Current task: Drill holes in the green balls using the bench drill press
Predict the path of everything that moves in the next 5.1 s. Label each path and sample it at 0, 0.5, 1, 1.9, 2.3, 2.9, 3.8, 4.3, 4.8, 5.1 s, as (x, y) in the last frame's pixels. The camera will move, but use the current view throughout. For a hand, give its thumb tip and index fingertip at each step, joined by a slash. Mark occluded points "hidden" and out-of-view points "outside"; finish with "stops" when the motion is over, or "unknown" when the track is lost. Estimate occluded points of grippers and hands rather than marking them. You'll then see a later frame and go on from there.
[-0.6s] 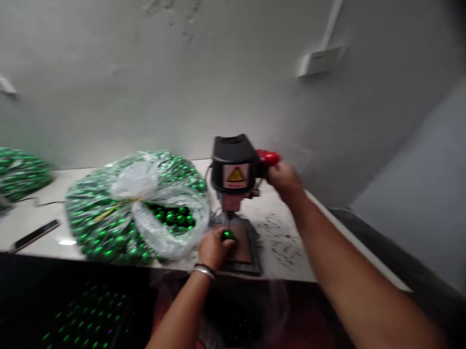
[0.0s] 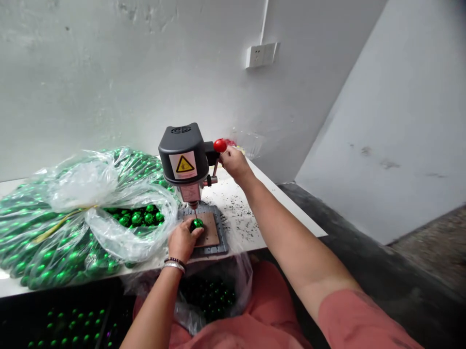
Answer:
drill press lever with red knob: (220, 146) (220, 146) (217, 149) (233, 191) (234, 202) (233, 186) (234, 184) stops
right hand: (216, 146)/(218, 157) (241, 128)/(227, 141) (210, 129)/(220, 151) (224, 184)/(226, 188) (225, 196)/(226, 199) (223, 180)/(225, 182) (223, 177)/(225, 182) stops

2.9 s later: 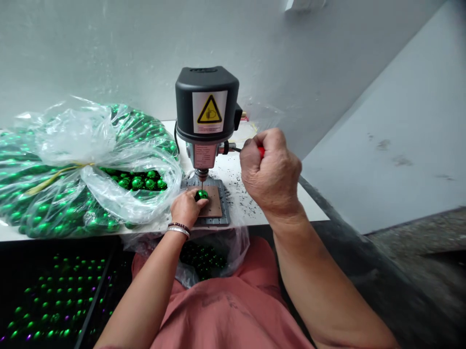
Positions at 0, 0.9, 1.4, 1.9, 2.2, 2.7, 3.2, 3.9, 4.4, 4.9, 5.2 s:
drill press lever with red knob: (260, 152) (262, 149) (263, 146) (263, 146) (261, 147) (255, 169) (252, 177) (265, 134) (265, 133) (263, 134) (261, 133)
shiny green ball: hidden hidden hidden hidden hidden hidden hidden hidden (187, 211) (193, 197) (197, 196)
left hand: (206, 200)/(200, 193) (204, 200)/(199, 193) (198, 203)/(195, 195) (200, 200)/(198, 191) (204, 200)/(200, 190) (206, 199)/(199, 191) (206, 200)/(200, 191) (202, 206)/(199, 198) (187, 208)/(187, 201) (196, 200)/(192, 191) (198, 199)/(196, 191)
right hand: (251, 141)/(249, 147) (252, 138)/(250, 146) (252, 134)/(252, 143) (251, 134)/(252, 145) (251, 135)/(253, 144) (248, 160)/(246, 166) (245, 167)/(246, 171) (254, 118)/(253, 133) (252, 120)/(251, 133) (254, 119)/(252, 133) (258, 118)/(254, 133)

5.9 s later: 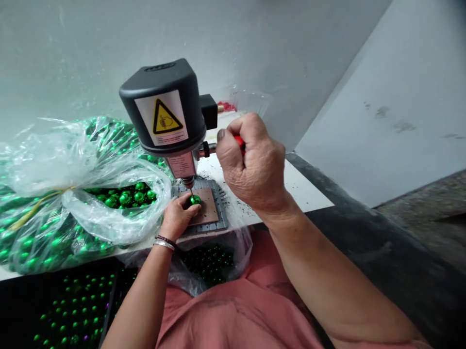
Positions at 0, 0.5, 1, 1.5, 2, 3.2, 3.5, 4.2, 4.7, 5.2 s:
drill press lever with red knob: (239, 142) (236, 174) (235, 187) (238, 124) (238, 131) (237, 134) (238, 134) (237, 135) (239, 137) (239, 141)
shiny green ball: (194, 202) (194, 202) (195, 202) (194, 219) (194, 243) hidden hidden hidden hidden hidden
shiny green ball: hidden hidden hidden hidden hidden hidden (124, 202) (180, 206) (190, 202) (194, 201)
shiny green ball: hidden hidden hidden hidden hidden hidden (120, 228) (174, 226) hidden hidden
left hand: (199, 205)/(196, 195) (199, 206)/(196, 196) (198, 206)/(196, 196) (197, 226)/(190, 217) (195, 255)/(188, 237) (146, 200)/(143, 189) (114, 201)/(129, 188) (183, 209)/(180, 200) (193, 206)/(190, 197) (198, 206)/(192, 195)
right hand: (223, 131)/(226, 144) (224, 165)/(228, 171) (224, 177)/(227, 180) (219, 110)/(226, 130) (219, 120)/(226, 135) (218, 126)/(223, 136) (219, 125)/(224, 138) (221, 125)/(224, 138) (222, 125)/(226, 138) (221, 131)/(224, 143)

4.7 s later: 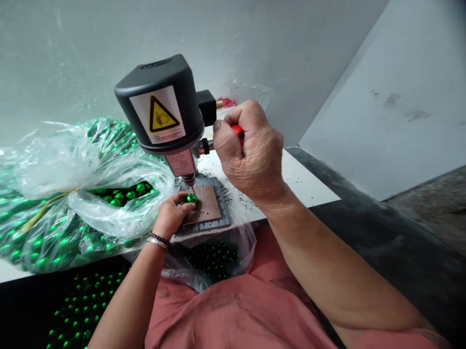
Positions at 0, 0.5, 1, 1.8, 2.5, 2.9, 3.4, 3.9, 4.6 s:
drill press lever with red knob: (237, 132) (237, 136) (236, 172) (234, 115) (235, 118) (236, 117) (231, 94) (231, 99) (237, 164)
shiny green ball: (191, 200) (196, 199) (196, 200) (196, 212) hidden hidden hidden hidden hidden
shiny green ball: hidden hidden hidden hidden (182, 215) (187, 208) (191, 199) (194, 199) (196, 200)
left hand: (194, 205)/(192, 195) (200, 204)/(193, 193) (200, 205)/(196, 195) (199, 219)/(198, 207) (190, 222)/(186, 207) (192, 212)/(190, 204) (194, 201)/(194, 196) (198, 202)/(194, 193) (200, 203)/(195, 194)
right hand: (218, 120)/(224, 134) (218, 126)/(222, 139) (222, 165)/(226, 171) (211, 97)/(222, 121) (214, 106)/(224, 127) (216, 106)/(223, 126) (212, 80)/(226, 105) (210, 89)/(221, 112) (222, 155)/(227, 164)

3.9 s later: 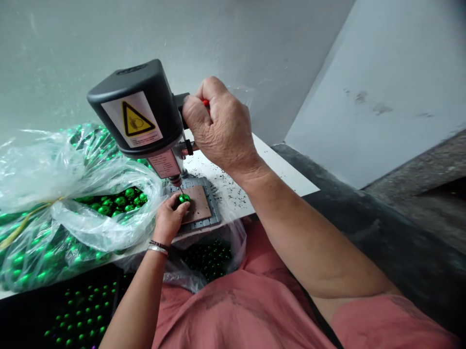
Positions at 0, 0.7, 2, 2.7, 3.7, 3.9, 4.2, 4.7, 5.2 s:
drill press lever with red knob: (205, 103) (215, 163) (208, 124) (210, 127) (211, 135) stops
shiny green ball: hidden hidden hidden hidden (163, 216) (161, 209) (156, 195) (156, 200) (159, 217)
shiny green ball: hidden hidden hidden hidden hidden hidden (156, 206) (157, 218) (157, 233)
left hand: (188, 202)/(184, 195) (190, 204)/(186, 195) (187, 212)/(183, 202) (129, 200)/(127, 194) (169, 218)/(169, 212) unknown
right hand: (184, 94)/(198, 115) (201, 155)/(206, 163) (188, 113)/(200, 129) (188, 118)/(200, 131) (192, 127)/(201, 139) stops

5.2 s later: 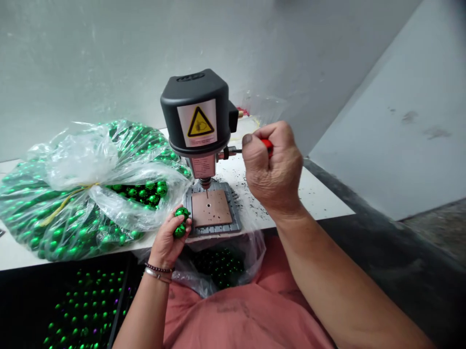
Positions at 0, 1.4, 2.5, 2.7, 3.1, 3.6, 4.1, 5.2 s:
drill press lever with red knob: (267, 145) (265, 159) (260, 183) (256, 191) (267, 135) (267, 137) (267, 139) (263, 173)
shiny green ball: (182, 214) (207, 202) (208, 202) (208, 202) (205, 207) hidden hidden hidden
shiny green ball: (179, 230) hidden hidden hidden hidden (194, 216) (202, 202) (208, 203)
left hand: (184, 216)/(182, 207) (210, 208)/(206, 199) (211, 207)/(208, 199) (211, 207)/(207, 199) (208, 212)/(206, 205) (199, 225)/(197, 207) (207, 207)/(206, 199) (212, 208)/(209, 199)
right hand: (247, 135)/(251, 146) (249, 149)/(253, 157) (244, 176)/(249, 177) (243, 184)/(246, 184) (249, 120)/(252, 138) (246, 127)/(253, 141) (250, 129)/(254, 143) (247, 168)/(251, 172)

